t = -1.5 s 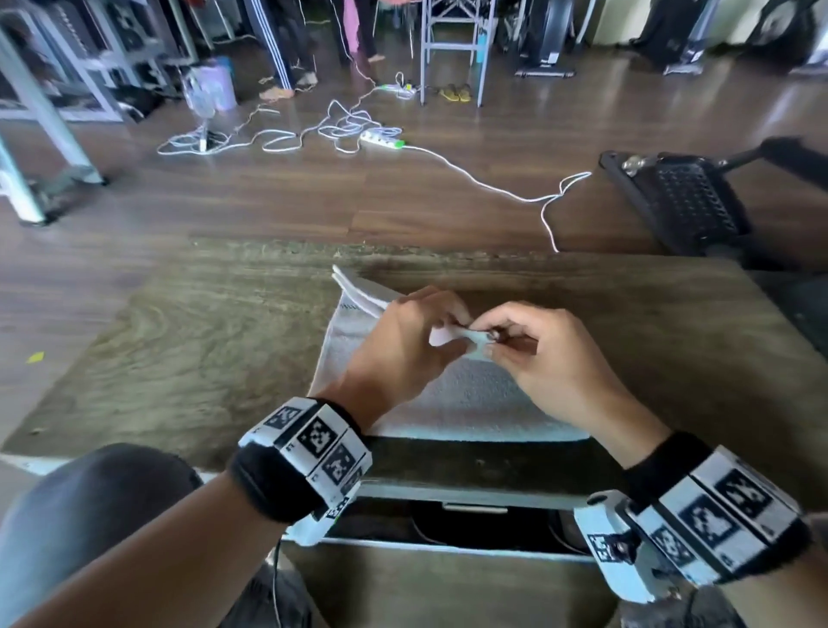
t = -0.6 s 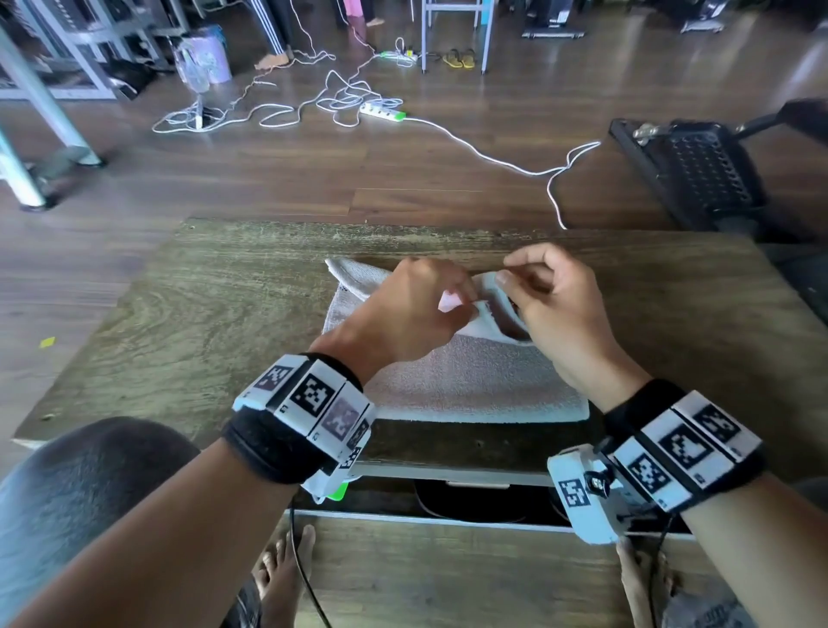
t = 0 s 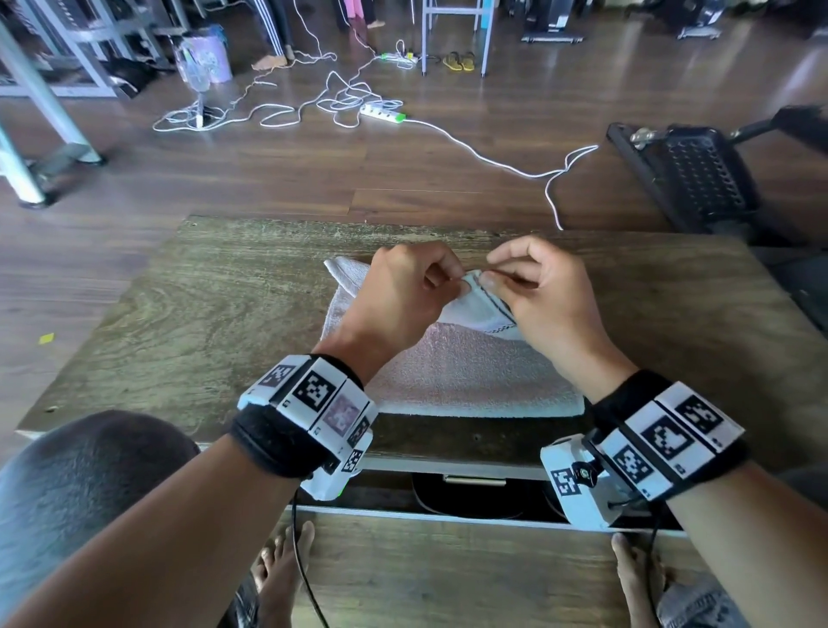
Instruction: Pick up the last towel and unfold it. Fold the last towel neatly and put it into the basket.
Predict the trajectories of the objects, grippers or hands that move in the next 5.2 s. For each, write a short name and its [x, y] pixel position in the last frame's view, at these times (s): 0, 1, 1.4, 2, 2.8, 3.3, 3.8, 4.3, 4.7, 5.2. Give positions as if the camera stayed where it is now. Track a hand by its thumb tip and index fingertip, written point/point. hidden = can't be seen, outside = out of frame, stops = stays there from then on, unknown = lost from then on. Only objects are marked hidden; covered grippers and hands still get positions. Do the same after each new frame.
light grey towel with a checkered stripe: [453, 350] [455, 349] [454, 349] [454, 349] [453, 351] [453, 350] [460, 344] [473, 328] [476, 336] [468, 259]
left hand: [460, 286]/[457, 285] [470, 297]/[466, 293] [471, 292]/[468, 291] [468, 292]/[467, 295] [467, 294]/[466, 298] [479, 299]/[468, 302] [431, 309]/[431, 299] [351, 255]/[345, 258] [284, 205]/[300, 227] [299, 57]/[251, 87]
right hand: [483, 277]/[489, 260] [493, 287]/[483, 278] [494, 285]/[483, 276] [495, 284]/[482, 278] [474, 294]/[476, 284] [478, 298]/[476, 295] [533, 262]/[521, 264] [668, 212]/[648, 215] [746, 170]/[711, 185] [764, 100]/[737, 107]

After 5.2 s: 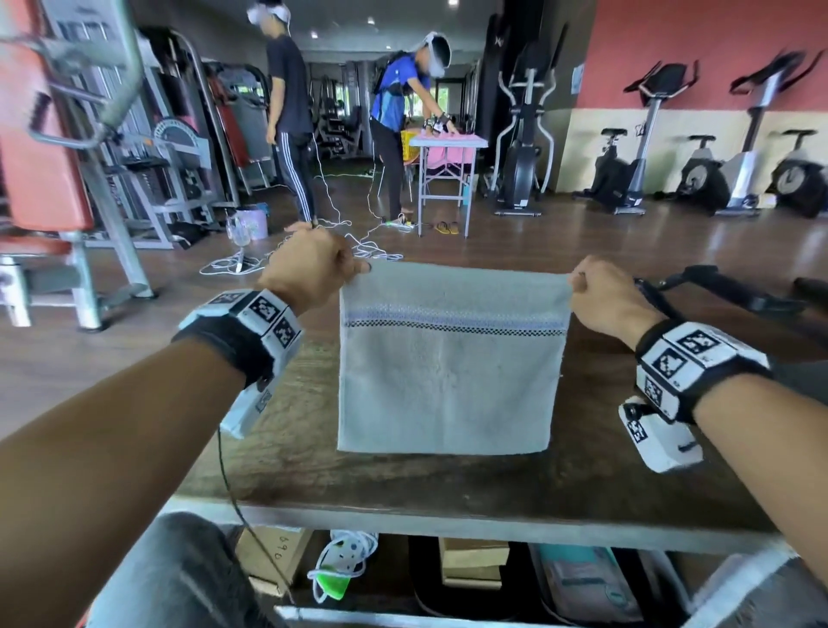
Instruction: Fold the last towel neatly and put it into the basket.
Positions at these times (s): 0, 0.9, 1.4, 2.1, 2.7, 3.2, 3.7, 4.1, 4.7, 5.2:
light grey towel with a checkered stripe: [450, 357] [446, 450] [441, 433] [448, 371] [455, 442] [454, 442] [453, 463] [455, 462] [496, 459] [510, 460]
left hand: [370, 264]/[345, 275] [357, 442]/[352, 453] [364, 389]/[361, 392] [366, 359]/[361, 350] [368, 452]/[357, 463] [396, 460]/[393, 455] [449, 460]/[445, 426] [401, 444]/[352, 435] [499, 409]/[479, 411] [510, 512]/[515, 459]
right hand: [583, 284]/[574, 286] [551, 449]/[554, 464] [529, 399]/[519, 402] [546, 358]/[540, 355] [554, 457]/[557, 470] [525, 475]/[520, 467] [458, 460]/[456, 432] [461, 459]/[467, 426] [539, 414]/[512, 441] [544, 467]/[556, 444]

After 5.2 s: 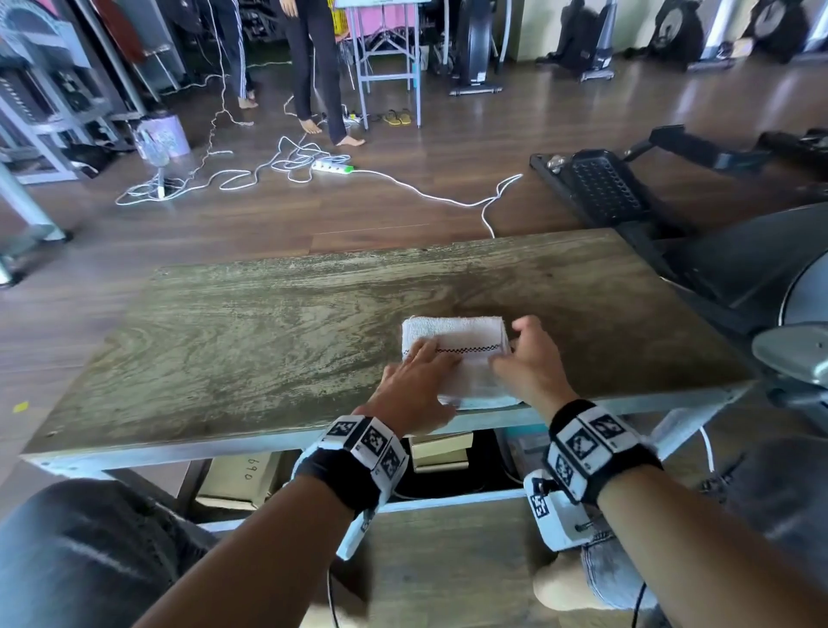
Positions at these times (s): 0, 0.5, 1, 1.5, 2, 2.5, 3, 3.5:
light grey towel with a checkered stripe: [458, 356] [454, 360] [452, 364] [437, 398] [346, 371] outside outside outside
left hand: [460, 408]/[463, 355] [452, 361]/[436, 329] [423, 368]/[400, 345] [416, 368]/[412, 381] [291, 375]/[300, 356] outside outside outside
right hand: [494, 358]/[507, 333] [464, 358]/[477, 326] [469, 360]/[484, 330] [452, 375]/[488, 358] [390, 323]/[397, 317] [69, 390]/[64, 329] outside [92, 624]/outside

